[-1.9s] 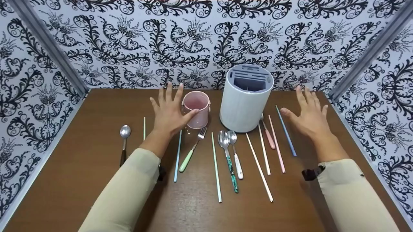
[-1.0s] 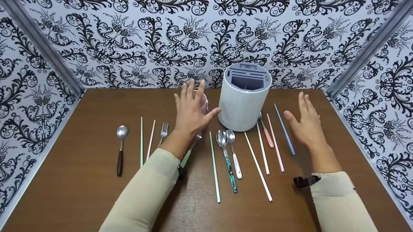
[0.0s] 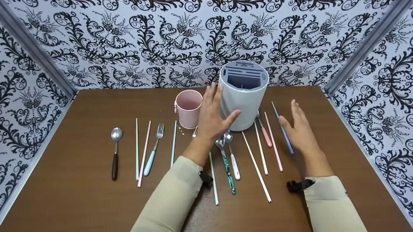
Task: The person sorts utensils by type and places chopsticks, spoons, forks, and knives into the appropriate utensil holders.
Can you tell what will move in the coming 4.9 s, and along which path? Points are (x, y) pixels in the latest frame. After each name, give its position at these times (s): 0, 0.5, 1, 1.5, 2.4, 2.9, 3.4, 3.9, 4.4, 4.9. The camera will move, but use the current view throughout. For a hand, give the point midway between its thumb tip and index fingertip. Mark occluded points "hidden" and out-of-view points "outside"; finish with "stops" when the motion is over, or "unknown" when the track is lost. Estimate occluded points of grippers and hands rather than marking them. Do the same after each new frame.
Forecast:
blue chopstick: (283, 128) (283, 128) (283, 128) (283, 128) (281, 128) (282, 128) (281, 127) (282, 118) (288, 106) (291, 101)

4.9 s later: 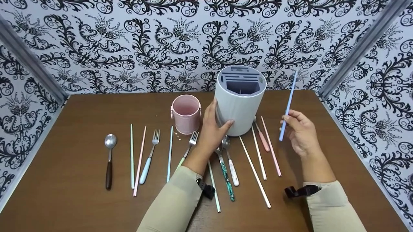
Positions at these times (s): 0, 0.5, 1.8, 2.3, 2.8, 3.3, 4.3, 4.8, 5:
blue chopstick: (288, 106) (292, 93) (297, 62) (289, 63) (284, 64) (277, 62) (260, 80) stops
right hand: (287, 116) (287, 103) (284, 71) (274, 75) (270, 75) (267, 73) (266, 74) (268, 75) (270, 76)

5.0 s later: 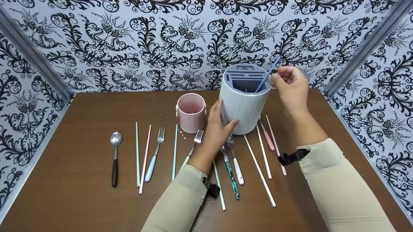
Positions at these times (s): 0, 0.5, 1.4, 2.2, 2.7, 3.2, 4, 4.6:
right hand: (276, 74) (279, 82) (281, 111) (279, 121) (277, 126) (277, 135) (276, 144) (278, 144)

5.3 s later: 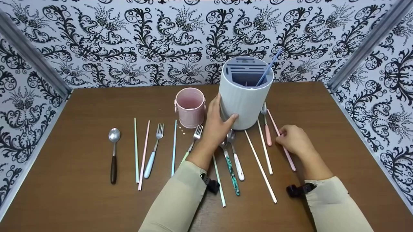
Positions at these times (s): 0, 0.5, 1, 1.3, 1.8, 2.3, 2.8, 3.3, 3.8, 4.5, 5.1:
pink chopstick: (281, 139) (282, 135) (284, 129) (286, 125) (288, 119) (289, 111) (291, 97) (296, 78) (299, 61) (316, 48) (297, 56)
right hand: (281, 139) (282, 134) (286, 127) (286, 123) (289, 119) (289, 112) (290, 99) (294, 82) (295, 64) (309, 51) (289, 61)

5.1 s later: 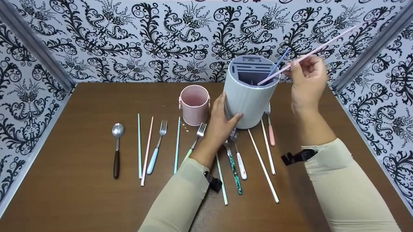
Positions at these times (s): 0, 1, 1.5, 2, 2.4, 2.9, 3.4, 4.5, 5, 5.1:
pink chopstick: (305, 57) (295, 60) (294, 59) (275, 69) stops
right hand: (297, 61) (284, 68) (283, 69) (282, 69) (284, 70) (286, 76) (289, 88) (283, 105) (275, 110) (274, 111)

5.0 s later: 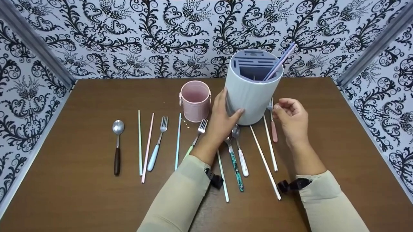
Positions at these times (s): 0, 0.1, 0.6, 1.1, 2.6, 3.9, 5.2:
fork with pink handle: (273, 122) (273, 122) (273, 122) (273, 122) (274, 123) (280, 115) (289, 100)
right hand: (278, 106) (277, 107) (274, 110) (275, 116) (275, 126) (280, 119) (286, 105)

